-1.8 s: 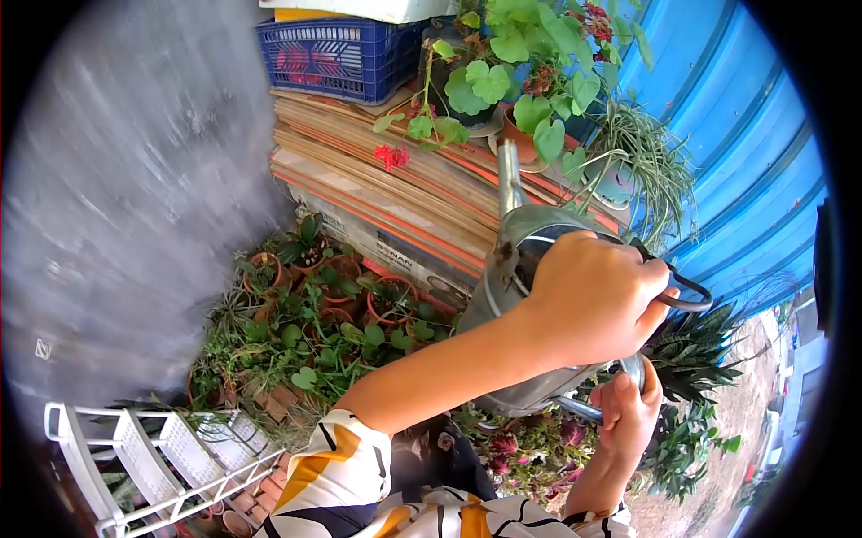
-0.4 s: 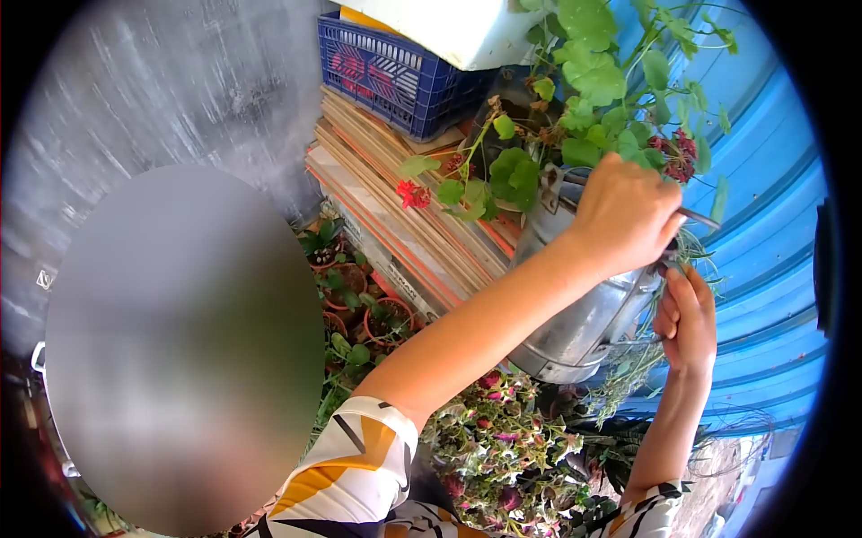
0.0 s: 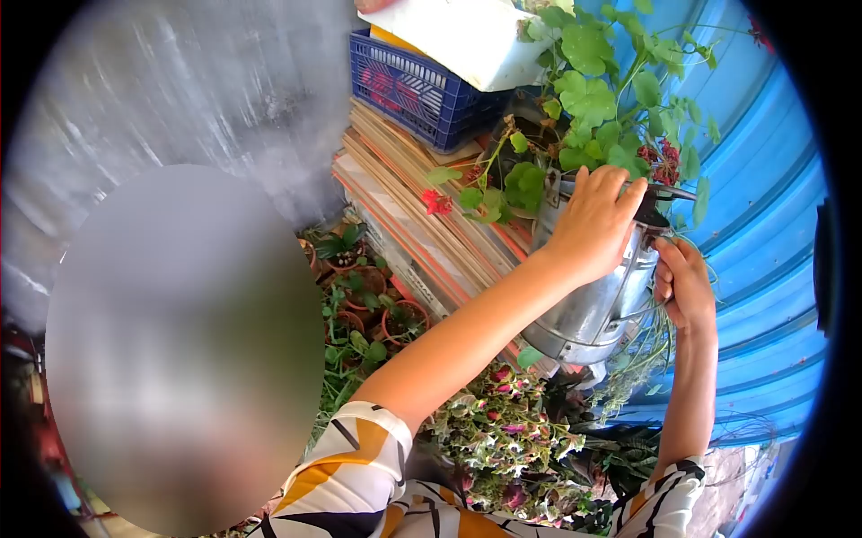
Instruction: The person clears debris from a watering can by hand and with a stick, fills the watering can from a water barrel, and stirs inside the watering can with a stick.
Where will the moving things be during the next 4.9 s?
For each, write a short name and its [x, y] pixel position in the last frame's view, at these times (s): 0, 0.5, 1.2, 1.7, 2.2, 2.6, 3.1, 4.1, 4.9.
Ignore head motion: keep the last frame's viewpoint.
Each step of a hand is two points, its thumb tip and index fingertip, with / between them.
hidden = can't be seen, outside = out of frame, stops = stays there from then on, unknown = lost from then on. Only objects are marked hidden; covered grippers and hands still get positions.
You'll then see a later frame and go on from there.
metal watering can: [593, 276] [592, 271] [550, 299] [419, 399] [374, 451] [489, 479] [643, 436] [703, 408] [699, 420]
left hand: [630, 224]/[640, 181] [622, 192]/[631, 151] [614, 260]/[605, 250] [451, 436]/[435, 432] [396, 474]/[383, 471] [510, 526]/[503, 525] [713, 418]/[713, 412] [746, 383]/[740, 377] [747, 362]/[740, 361]
right hand: [662, 238]/[663, 253] [663, 206]/[665, 222] [599, 302]/[601, 308] [434, 452]/[448, 448] [376, 489]/[386, 487] [477, 534]/[492, 530] [694, 457]/[693, 454] [733, 433]/[737, 427] [730, 432]/[724, 430]

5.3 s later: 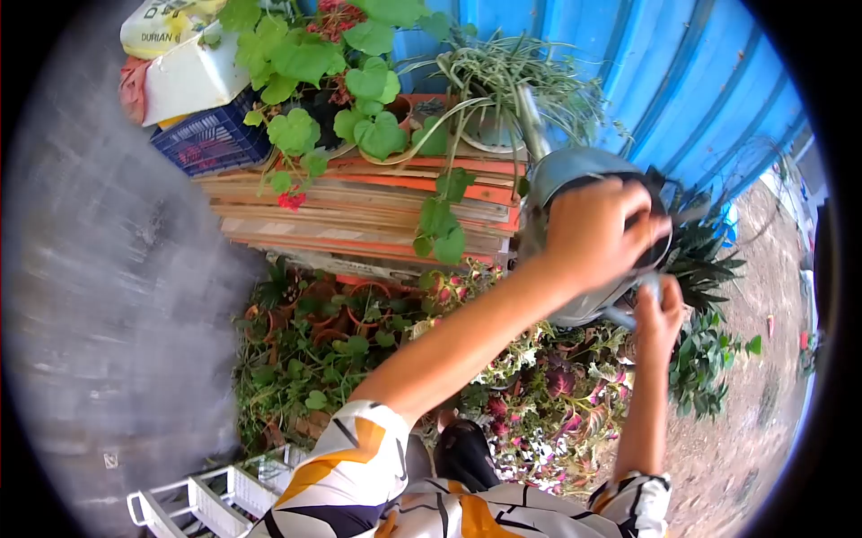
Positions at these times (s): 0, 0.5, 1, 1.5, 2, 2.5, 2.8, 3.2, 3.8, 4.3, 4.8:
metal watering can: [586, 235] [418, 483] [381, 531] [425, 536] [469, 519] [494, 517] [493, 510] [463, 496] [425, 489] [431, 490] [440, 491]
left hand: [656, 225]/[638, 214] [421, 495]/[414, 491] outside outside outside [504, 534]/[500, 533] [520, 536]/[512, 534] [463, 524]/[455, 520] [411, 495]/[409, 494] [416, 497]/[416, 497] [424, 502]/[423, 502]
right hand: [643, 288]/[645, 289] [449, 497]/[458, 484] [477, 531]/[478, 520] [541, 510]/[543, 502] [502, 524]/[506, 509] [515, 521]/[516, 519] [519, 516]/[515, 516] [499, 504]/[503, 508] [450, 492]/[458, 498] [456, 493]/[465, 499] [468, 491]/[477, 498]

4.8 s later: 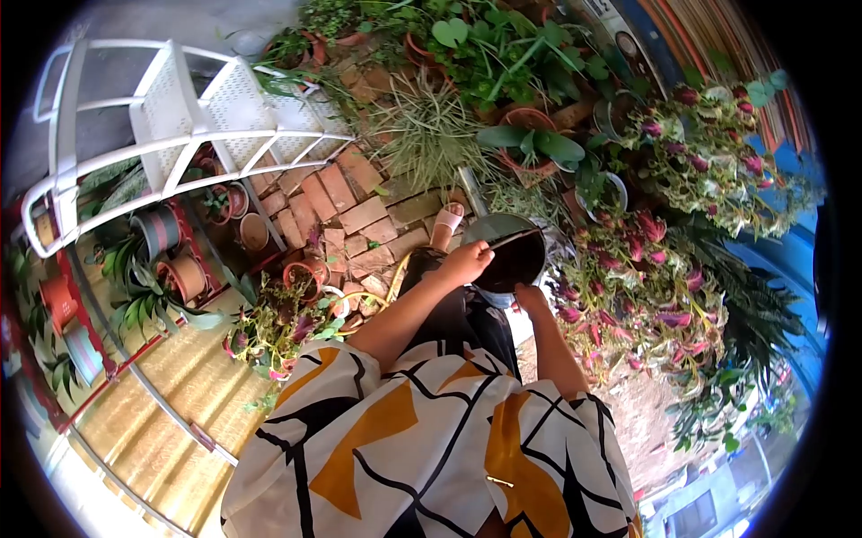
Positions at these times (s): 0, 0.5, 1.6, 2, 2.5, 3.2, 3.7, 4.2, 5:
metal watering can: [504, 256] [490, 255] [510, 274] [490, 267] [511, 273] [538, 279] [534, 287] [561, 319] [557, 281]
left hand: [493, 254]/[485, 253] [521, 306]/[513, 293] [558, 312]/[546, 297] [549, 318]/[533, 292] [552, 325]/[539, 303] [562, 339]/[552, 319] [562, 333]/[550, 316] [580, 371]/[573, 352] [422, 310]/[420, 301]
right hand: [518, 284]/[515, 300] [527, 284]/[524, 298] [593, 292]/[595, 285] [564, 298]/[582, 273] [553, 313]/[564, 306] [529, 337]/[550, 325] [531, 345]/[548, 335] [563, 347]/[550, 352] [570, 324]/[564, 331]

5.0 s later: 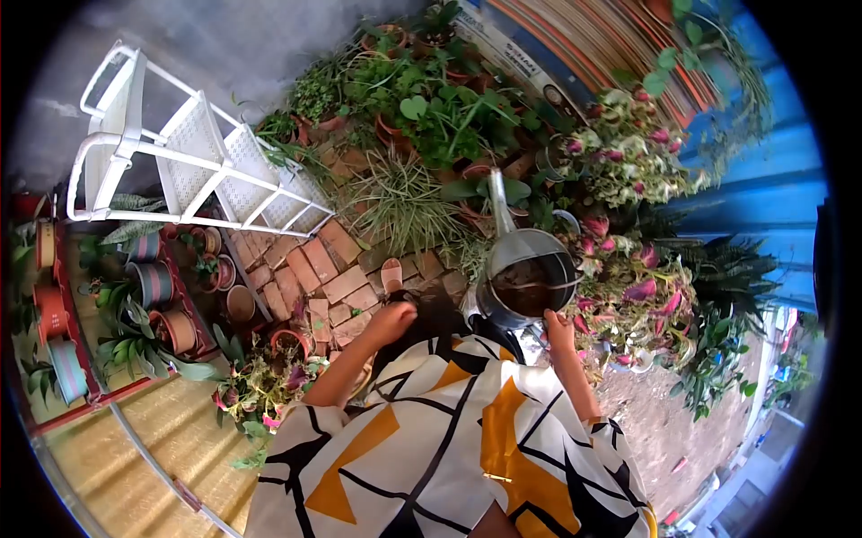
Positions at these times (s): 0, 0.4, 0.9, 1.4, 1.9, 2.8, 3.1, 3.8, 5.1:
metal watering can: [525, 278] [491, 260] [471, 233] [446, 198] [418, 182] [401, 162] [370, 147] [337, 134] [321, 67]
left hand: [414, 317]/[412, 311] [302, 319]/[301, 321] [301, 323]/[304, 326] [331, 360]/[331, 360] [277, 315]/[280, 317] [287, 321]/[289, 324] [299, 326]/[300, 332] [300, 326]/[304, 329] [295, 324]/[298, 333]
right hand: [546, 311]/[543, 321] [517, 289]/[514, 300] [491, 251]/[491, 265] [472, 212]/[474, 228] [439, 184]/[443, 197] [422, 175]/[425, 192] [390, 154]/[395, 170] [350, 131]/[354, 144] [335, 45]/[332, 54]

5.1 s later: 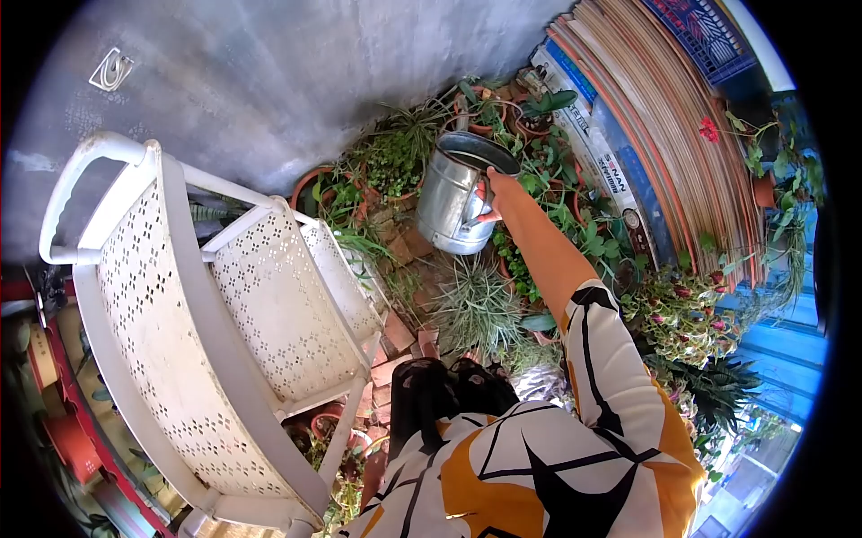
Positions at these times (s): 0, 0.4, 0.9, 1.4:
metal watering can: [462, 192] [462, 191] [479, 192] [564, 207]
left hand: [384, 453]/[385, 457] [384, 450]/[384, 448] [380, 445]/[378, 443] [381, 441]/[378, 437]
right hand: [488, 166]/[481, 179] [488, 166]/[478, 175] [504, 186]/[490, 196] [618, 226]/[604, 239]

